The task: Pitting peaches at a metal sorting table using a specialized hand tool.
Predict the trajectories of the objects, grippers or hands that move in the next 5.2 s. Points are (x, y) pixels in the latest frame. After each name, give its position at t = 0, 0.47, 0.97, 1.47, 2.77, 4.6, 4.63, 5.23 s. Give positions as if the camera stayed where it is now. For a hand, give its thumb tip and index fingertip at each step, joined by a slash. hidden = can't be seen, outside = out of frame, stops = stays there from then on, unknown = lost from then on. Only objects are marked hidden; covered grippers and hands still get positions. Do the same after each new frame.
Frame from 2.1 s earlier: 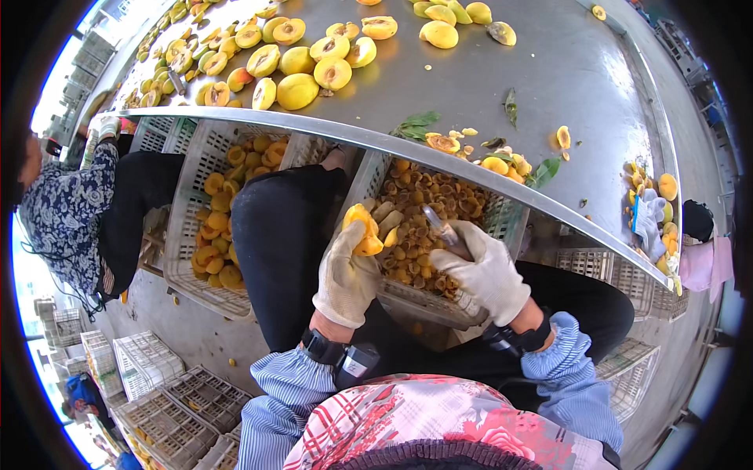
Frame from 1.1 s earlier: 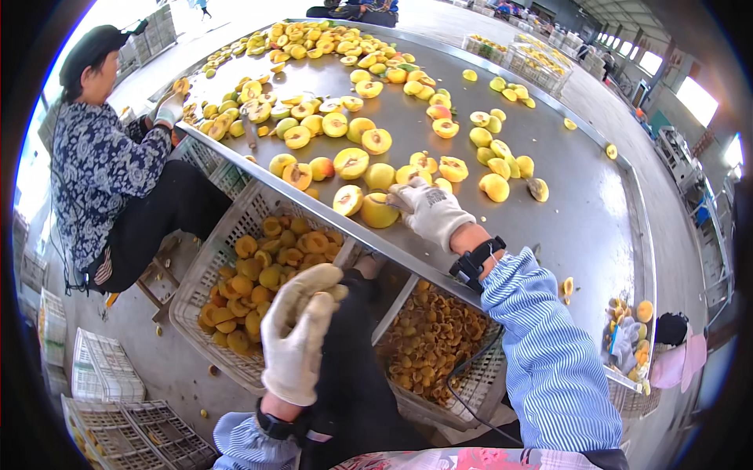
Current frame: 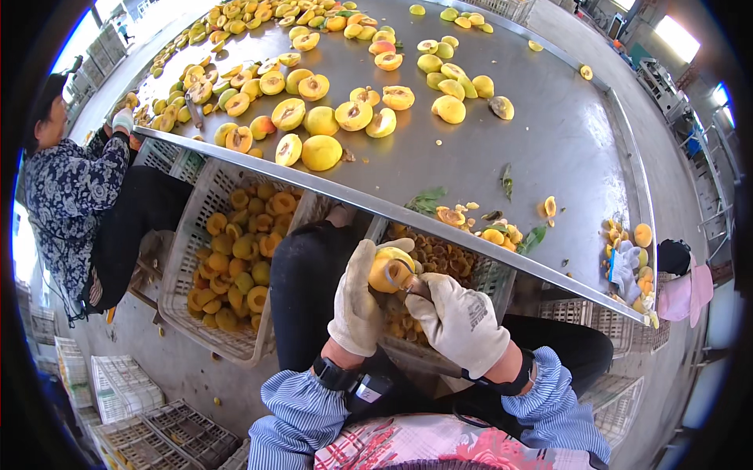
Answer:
metal loop pitting tool: (412, 283) (390, 286) (384, 284) (386, 290) hidden (397, 290) (397, 291) (417, 298)
yellow peach half: (389, 269) (377, 274) (374, 268) (372, 276) (396, 270) hidden hidden hidden
yellow peach half: (380, 122) (380, 122) (380, 122) (380, 122) (380, 122) (382, 279) (382, 280) (396, 292)
left hand: (358, 245)/(406, 247) (358, 253)/(391, 256) (344, 251)/(383, 251) (359, 254)/(384, 258) (406, 261)/(398, 253) (360, 260)/(398, 267) (358, 259)/(398, 267) (386, 266)/(402, 274)
right hand: (412, 300)/(425, 286) (388, 307)/(407, 294) (381, 305)/(396, 296) (386, 306)/(402, 296) (465, 322)/(465, 316) (394, 309)/(413, 300) (394, 310)/(412, 302) (420, 312)/(437, 301)

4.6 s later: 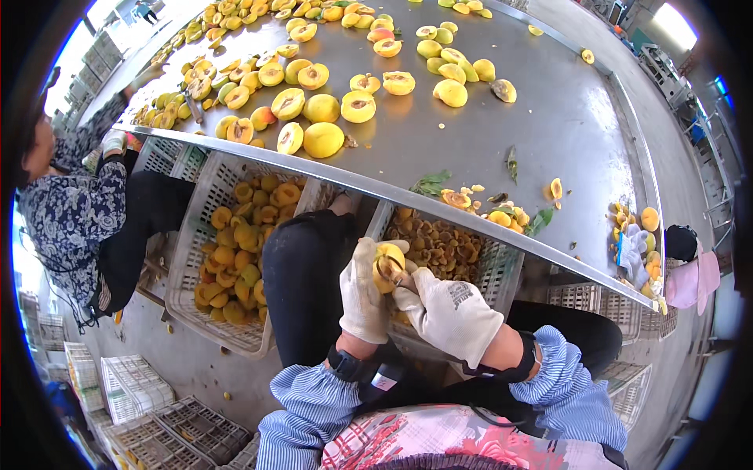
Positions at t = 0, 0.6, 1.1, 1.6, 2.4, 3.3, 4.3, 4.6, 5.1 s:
metal loop pitting tool: (404, 277) (424, 284) (412, 284) (412, 291) (393, 88) (484, 241) (446, 214) (420, 271) (404, 269)
yellow peach half: (388, 267) (403, 279) (400, 268) (394, 261) (217, 215) hidden hidden hidden hidden
yellow peach half: (358, 107) (358, 107) (358, 107) (358, 107) (358, 107) (400, 247) (413, 256) (390, 257) (387, 260)
left hand: (363, 245)/(404, 252) (392, 252)/(409, 260) (382, 241)/(414, 256) (371, 240)/(404, 241) (215, 228)/(193, 213) (382, 229)/(417, 220) (385, 239)/(430, 242) (357, 230)/(399, 228) (361, 236)/(395, 231)
right hand: (401, 297)/(419, 288) (428, 298)/(445, 286) (416, 292)/(423, 327) (421, 278)/(423, 314) (384, 111)/(406, 113) (479, 253)/(478, 253) (437, 240)/(440, 216) (416, 286)/(433, 274) (398, 284)/(415, 279)

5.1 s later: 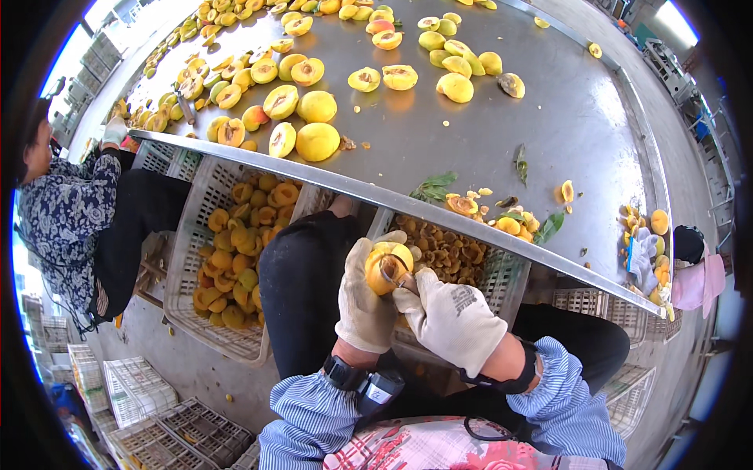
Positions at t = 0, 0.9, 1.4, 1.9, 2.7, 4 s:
metal loop pitting tool: (405, 280) (424, 299) (421, 297) (489, 280) (428, 226) (488, 277)
yellow peach half: (388, 267) (402, 288) (397, 276) (392, 256) hidden hidden
red-blushed yellow peach half: (316, 141) (316, 141) (316, 141) (316, 141) (401, 253) (395, 272)
left hand: (359, 245)/(396, 238) (408, 290)/(406, 262) (395, 264)/(411, 252) (363, 246)/(377, 229) (401, 262)/(360, 217) (362, 249)/(409, 245)
right hand: (399, 296)/(417, 290) (424, 312)/(443, 305) (423, 300)/(425, 334) (475, 309)/(476, 304) (433, 263)/(396, 226) (474, 294)/(487, 289)

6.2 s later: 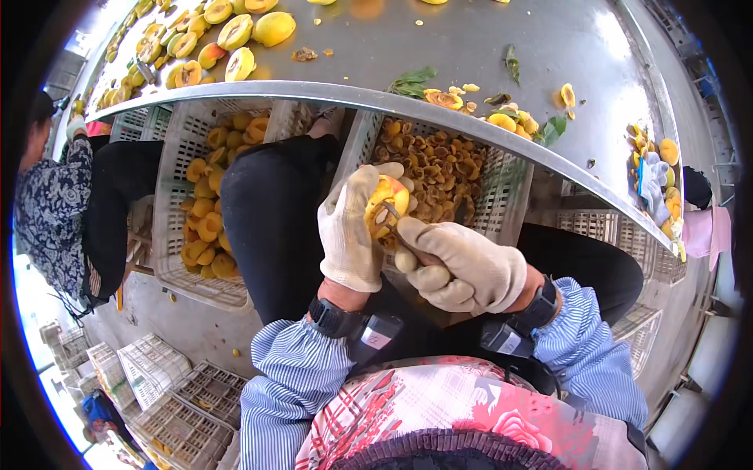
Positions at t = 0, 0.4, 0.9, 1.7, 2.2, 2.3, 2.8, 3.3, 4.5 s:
metal loop pitting tool: (406, 233) (403, 240) (477, 213) (260, 29) (468, 150) (467, 162) (415, 185) (446, 158) (388, 188)
red-blushed yellow peach half: (386, 207) (386, 204) (379, 186) hidden hidden hidden hidden hidden hidden
yellow peach half: (240, 65) (240, 65) (240, 65) (244, 75) (405, 166) (392, 171) (365, 167) (372, 160) (365, 176)
left hand: (361, 170)/(392, 171) (362, 173)/(389, 172) (342, 158)/(364, 149) (178, 149)/(243, 119) (341, 140)/(420, 123) (333, 141)/(414, 130) (316, 140)/(378, 125) (323, 141)/(382, 118) (303, 148)/(382, 140)
right hand: (403, 222)/(404, 266) (403, 225)/(402, 269) (473, 228)/(470, 246) (249, 72)/(250, 61) (441, 162)/(437, 169) (442, 179)/(442, 185) (407, 206)/(428, 194) (418, 171)/(419, 169) (381, 211)/(404, 198)

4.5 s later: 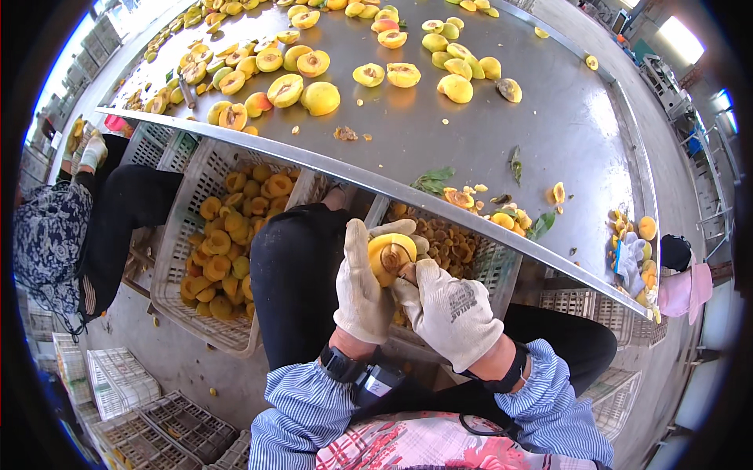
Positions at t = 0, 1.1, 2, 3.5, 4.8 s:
metal loop pitting tool: (406, 269) (423, 290) (419, 285) (485, 201) (415, 268)
yellow peach half: (391, 257) (415, 280) (399, 257) hidden hidden
yellow peach half: (320, 98) (320, 98) (320, 98) (419, 246) (388, 253)
left hand: (346, 226)/(407, 228) (406, 244)/(426, 254) (390, 250)/(399, 233) (436, 260)/(436, 235) (359, 230)/(403, 228)
right hand: (399, 287)/(418, 278) (421, 298)/(440, 312) (432, 279)/(416, 320) (461, 228)/(456, 215) (406, 283)/(423, 273)

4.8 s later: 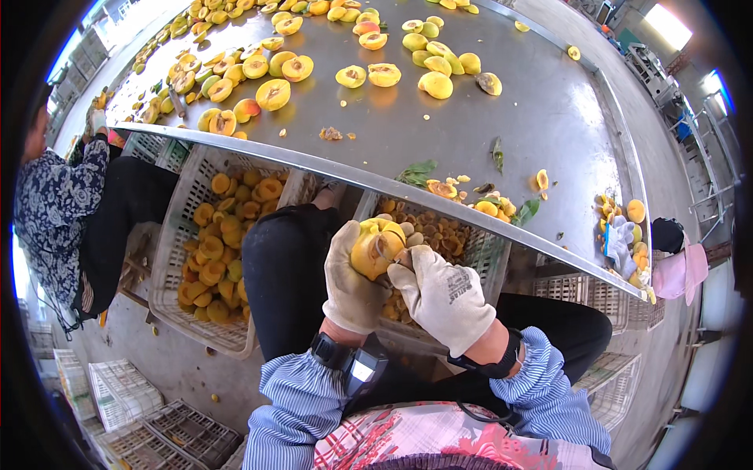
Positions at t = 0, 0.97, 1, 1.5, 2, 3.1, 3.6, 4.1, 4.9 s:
metal loop pitting tool: (402, 257) (396, 261) (396, 263) (389, 272) (396, 274) (480, 267) (392, 64) (463, 200) (452, 248)
yellow peach half: (378, 247) (381, 253) (382, 256) (380, 254) (384, 258) (409, 256) hidden hidden hidden
yellow peach half: (384, 74) (384, 74) (384, 74) (384, 74) (384, 74) (384, 74) (387, 74) (422, 223) (372, 236)
left hand: (347, 223)/(390, 219) (393, 258)/(382, 233) (393, 262)/(380, 236) (368, 245)/(376, 232) (368, 243)/(382, 231) (409, 251)/(407, 233) (213, 203)/(224, 190) (441, 250)/(405, 191) (334, 220)/(385, 207)
right hand: (395, 272)/(411, 262) (396, 277)/(412, 272) (397, 279)/(414, 273) (384, 285)/(399, 292) (395, 284)/(410, 285) (465, 271)/(467, 281) (382, 80)/(399, 67) (430, 211)/(440, 202) (435, 264)/(446, 255)

